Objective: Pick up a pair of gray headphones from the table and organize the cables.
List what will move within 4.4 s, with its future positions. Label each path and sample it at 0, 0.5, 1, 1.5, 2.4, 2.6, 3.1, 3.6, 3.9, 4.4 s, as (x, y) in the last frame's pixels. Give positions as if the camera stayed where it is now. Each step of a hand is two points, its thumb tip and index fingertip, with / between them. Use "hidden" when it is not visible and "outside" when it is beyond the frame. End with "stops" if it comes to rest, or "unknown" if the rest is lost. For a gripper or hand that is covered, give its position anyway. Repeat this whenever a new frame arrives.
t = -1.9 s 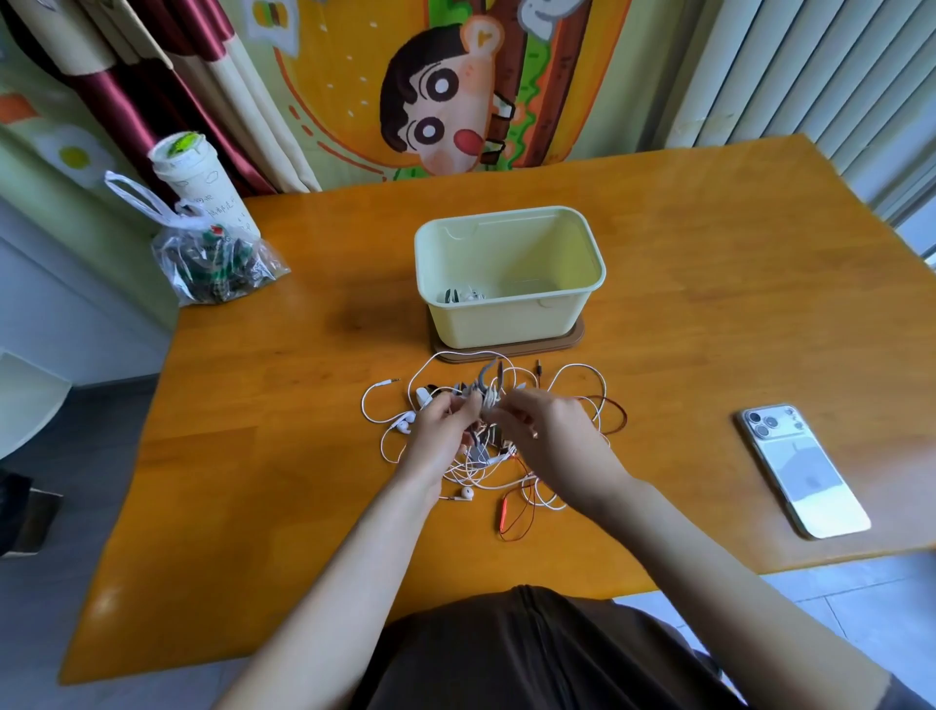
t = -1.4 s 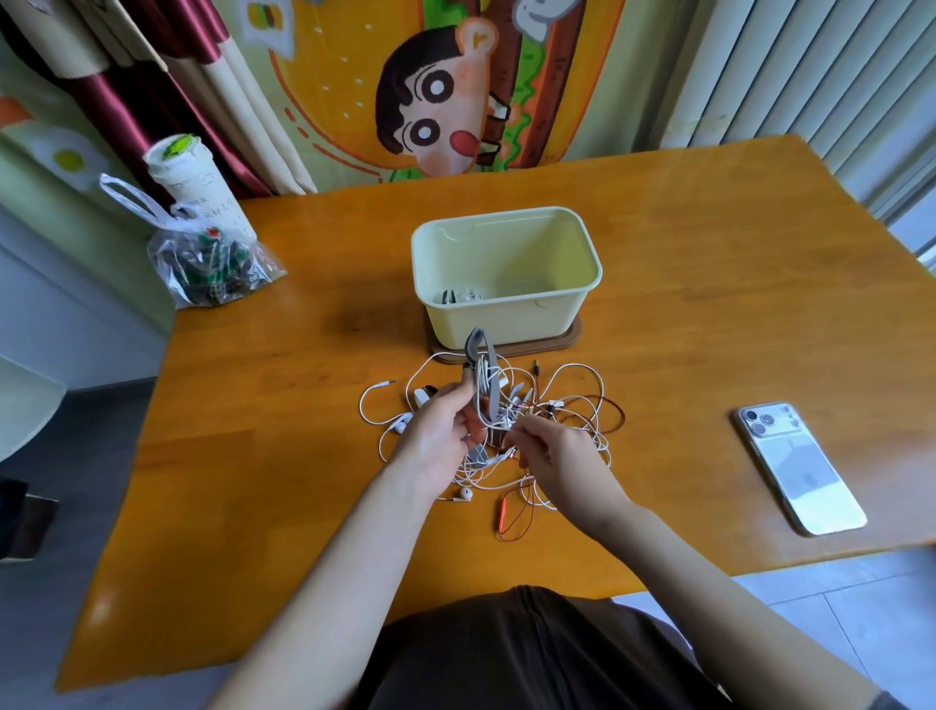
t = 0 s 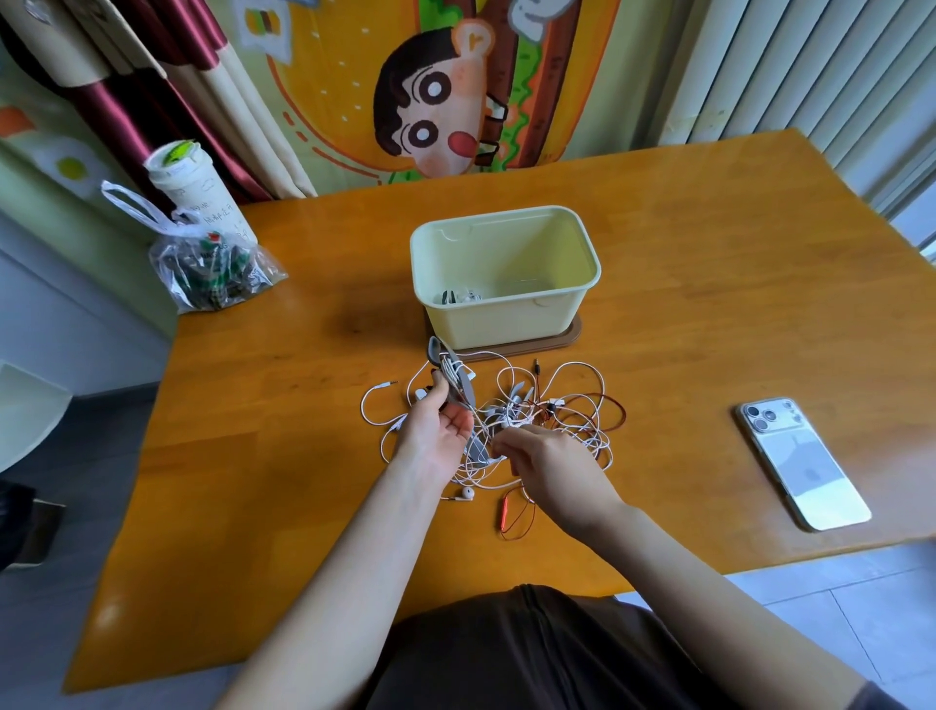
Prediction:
gray cable winder with white earphones: (455, 379) (499, 437) (493, 429) (465, 380) (496, 441) (493, 437) (480, 387) (482, 386) (503, 413) (499, 430)
left hand: (447, 373)/(466, 381) (498, 432)/(493, 445) (487, 420)/(477, 434) (454, 374)/(476, 385) (487, 438)/(473, 452) (486, 433)/(472, 449) (472, 382)/(487, 393) (473, 379)/(492, 386) (495, 408)/(504, 419) (493, 430)/(482, 442)
right hand: (505, 446)/(491, 450) (531, 407)/(528, 411) (526, 391)/(527, 394) (477, 437)/(471, 434) (531, 398)/(541, 408) (519, 395)/(528, 402) (480, 445)/(479, 451) (500, 434)/(501, 446) (516, 418)/(523, 420) (521, 411)/(524, 408)

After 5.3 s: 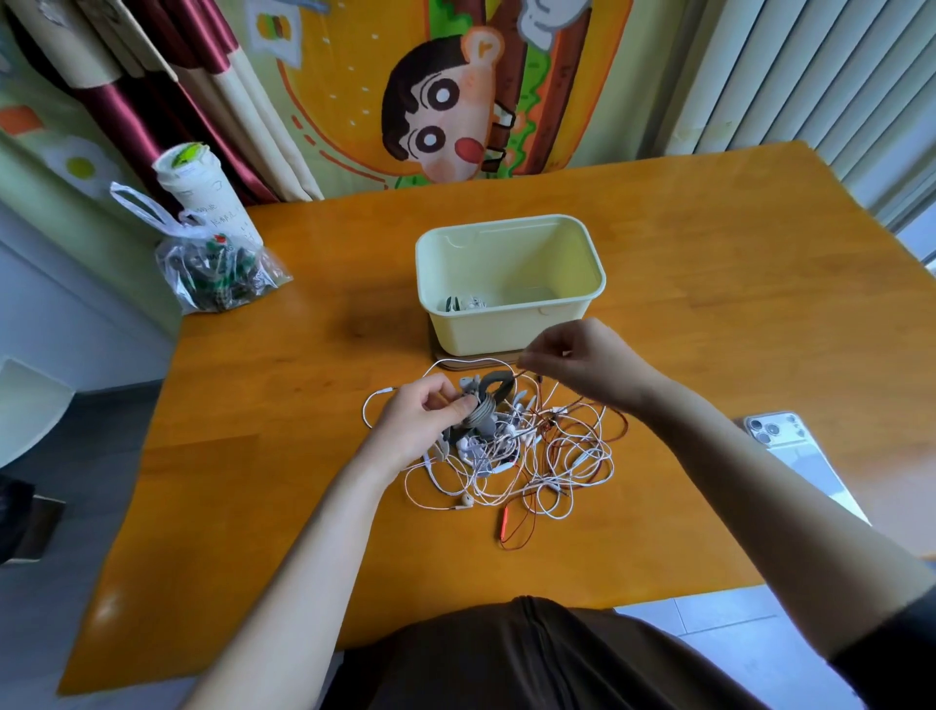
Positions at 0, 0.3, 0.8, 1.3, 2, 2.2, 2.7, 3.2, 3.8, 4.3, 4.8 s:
gray cable winder with white earphones: (483, 408) (471, 407) (460, 380) (500, 410) (480, 391) (480, 381) (470, 376) (523, 439) (490, 409) (508, 396) (515, 389)
left hand: (477, 395)/(465, 411) (463, 393)/(450, 414) (449, 358)/(466, 376) (491, 392)/(508, 409) (469, 380)/(469, 405) (473, 370)/(487, 390) (462, 370)/(486, 382) (524, 451)/(508, 441) (499, 420)/(482, 404) (508, 414)/(491, 394) (517, 410)/(500, 392)
right hand: (518, 356)/(525, 366) (504, 381)/(514, 388) (481, 438)/(469, 439) (523, 394)/(538, 417) (484, 413)/(482, 424) (486, 428)/(475, 431) (501, 433)/(491, 434) (535, 408)/(533, 412) (508, 415)/(506, 415) (514, 417)/(523, 430) (530, 413)/(534, 428)

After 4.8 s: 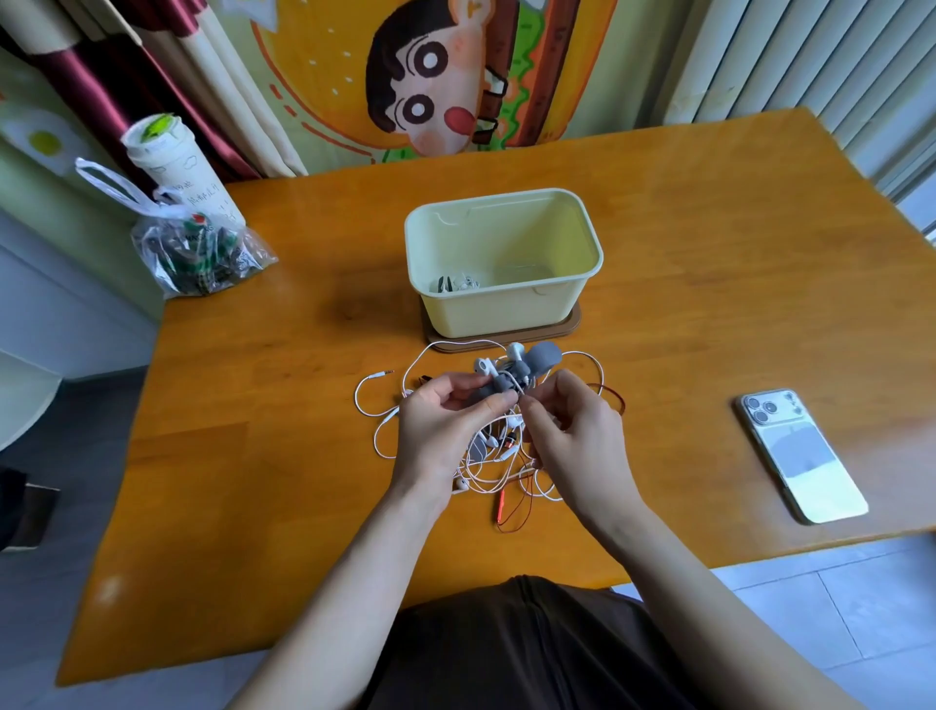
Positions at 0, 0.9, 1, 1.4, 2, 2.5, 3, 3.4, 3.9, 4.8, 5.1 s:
gray cable winder with white earphones: (510, 373) (498, 361) (499, 360) (514, 385) (506, 378) (507, 371) (514, 380) (510, 383) (510, 395) (509, 403) (505, 391)
left hand: (513, 396)/(495, 377) (503, 381)/(484, 365) (502, 381)/(485, 366) (534, 407)/(512, 382) (528, 398)/(517, 365) (523, 393)/(510, 362) (530, 407)/(515, 375) (505, 375)/(505, 382) (500, 381)/(510, 388) (504, 384)/(504, 400) (496, 380)/(497, 389)
right hand: (526, 398)/(530, 414) (510, 399)/(507, 381) (511, 399)/(507, 374) (539, 349)/(531, 347) (515, 381)/(516, 373) (529, 387)/(532, 382) (525, 394)/(532, 390) (521, 398)/(522, 394) (518, 411)/(520, 405) (513, 414)/(517, 414) (509, 402)/(512, 396)

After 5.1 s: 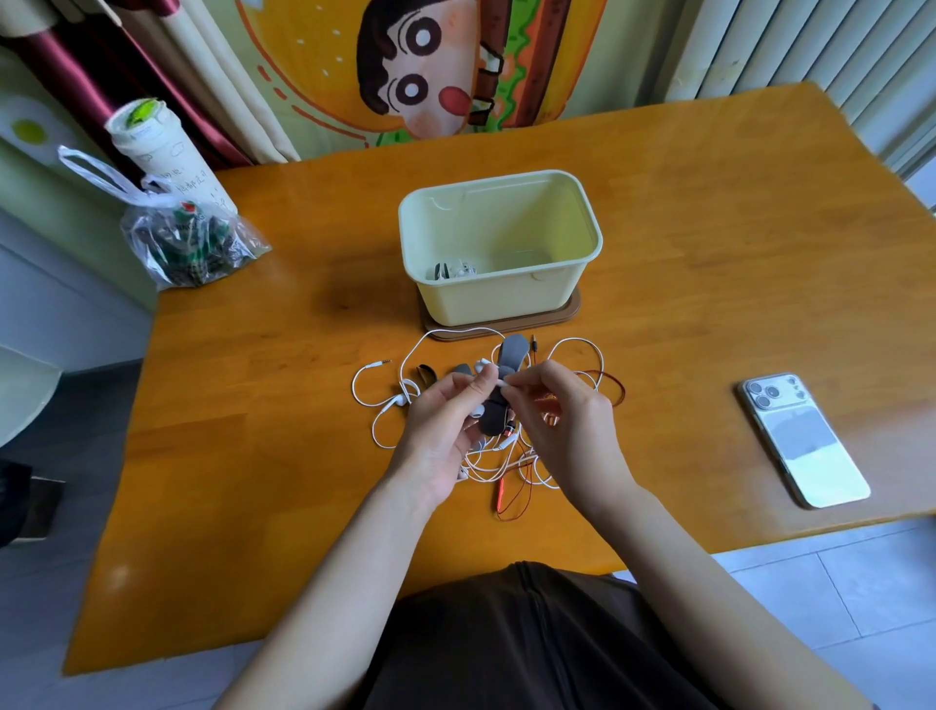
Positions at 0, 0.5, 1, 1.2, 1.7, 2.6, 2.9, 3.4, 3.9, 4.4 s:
gray cable winder with white earphones: (502, 381) (499, 372) (502, 366) (506, 368) (505, 379) (502, 357) (504, 357) (499, 361) (497, 359) (500, 370)
left hand: (493, 369)/(494, 378) (496, 374)/(495, 373) (499, 361)/(498, 367) (499, 360)/(497, 371) (501, 366)/(502, 378) (505, 360)/(502, 355) (512, 367)/(504, 355) (498, 361)/(497, 367) (499, 346)/(490, 367) (501, 354)/(492, 378)
right hand: (506, 391)/(509, 385) (500, 389)/(507, 381) (508, 377)/(512, 349) (514, 383)/(515, 378) (517, 384)/(519, 380) (510, 369)/(518, 361) (520, 366)/(526, 364) (511, 374)/(517, 371) (507, 371)/(509, 360) (503, 379)/(513, 380)

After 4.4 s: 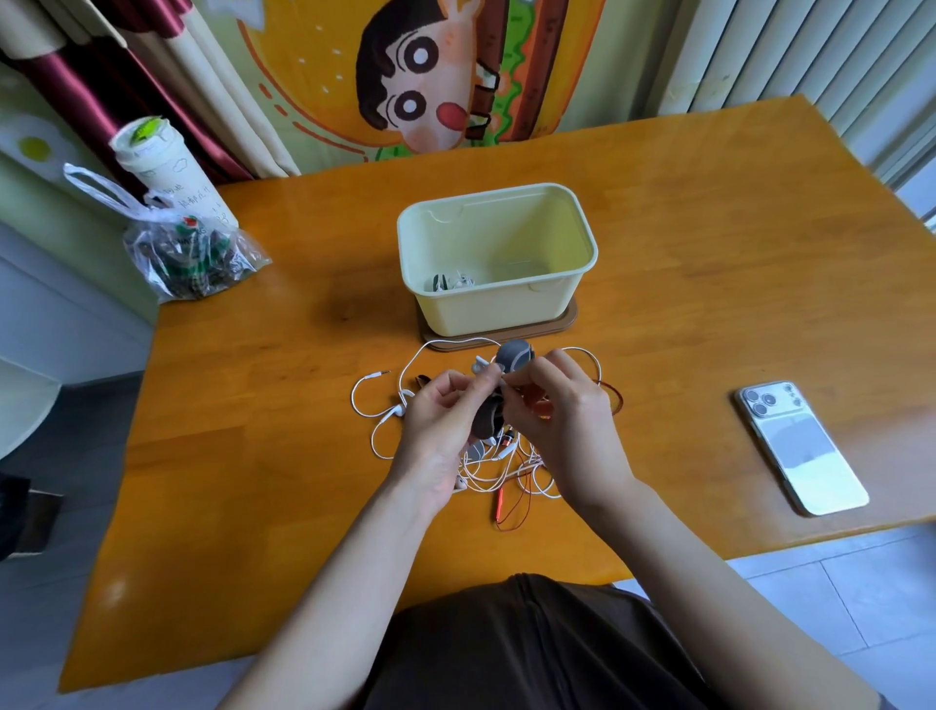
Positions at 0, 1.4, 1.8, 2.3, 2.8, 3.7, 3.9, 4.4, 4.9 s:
gray cable winder with white earphones: (497, 381) (495, 362) (495, 365) (495, 363) (494, 378) (495, 361) stops
left hand: (498, 365)/(489, 388) (490, 351)/(491, 365) (495, 355)/(487, 372) (494, 352)/(488, 367) (490, 360)/(496, 369) (491, 361)/(495, 361) (490, 361)/(489, 367) (482, 355)/(475, 376) (487, 357)/(485, 362)
right hand: (501, 389)/(511, 390) (498, 374)/(501, 364) (499, 377)/(504, 377) (501, 371)/(504, 369) (500, 389)/(501, 389) (502, 358)/(507, 367) (500, 364)/(511, 356) (502, 366)/(517, 338) (501, 372)/(513, 339)

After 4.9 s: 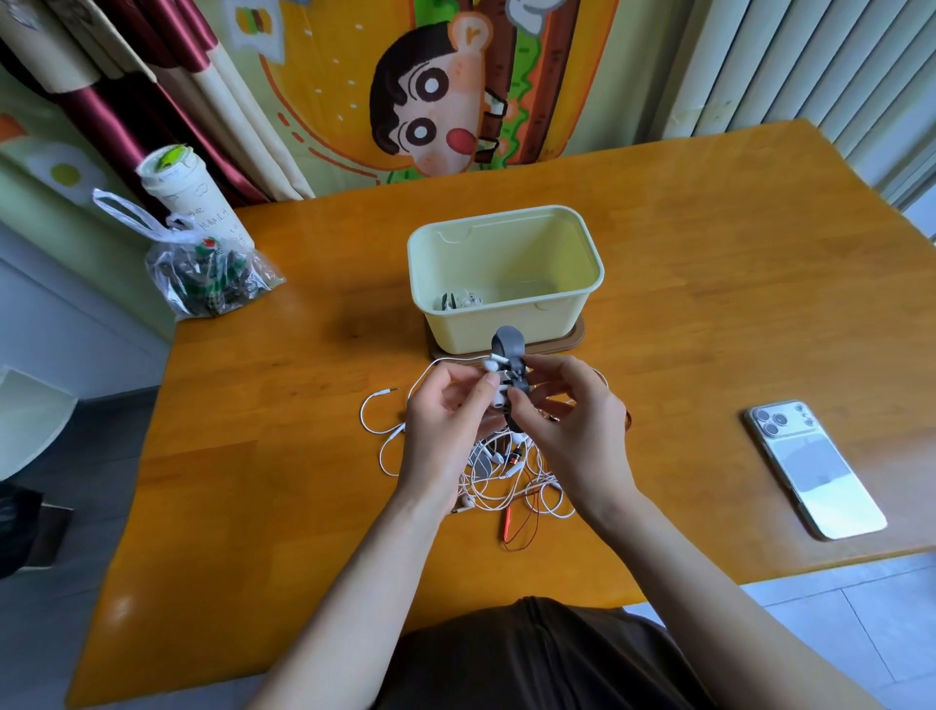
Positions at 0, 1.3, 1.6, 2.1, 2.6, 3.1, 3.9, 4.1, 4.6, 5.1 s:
gray cable winder with white earphones: (507, 375) (497, 381) (502, 381) (474, 392) (435, 401) (441, 401) (450, 395) (450, 399) (461, 395) (466, 398)
left hand: (494, 375)/(493, 380) (496, 381)/(488, 394) (502, 382)/(488, 382) (473, 390)/(475, 383) (432, 396)/(440, 394) (432, 391)/(440, 393) (450, 385)/(455, 388) (446, 385)/(451, 393) (456, 383)/(468, 392) (449, 385)/(468, 387)
right hand: (509, 390)/(520, 357) (502, 398)/(508, 370) (506, 391)/(515, 374) (478, 399)/(493, 390) (444, 402)/(454, 398) (445, 406)/(453, 403) (465, 388)/(471, 397) (462, 390)/(464, 399) (469, 386)/(475, 396) (467, 398)/(473, 395)

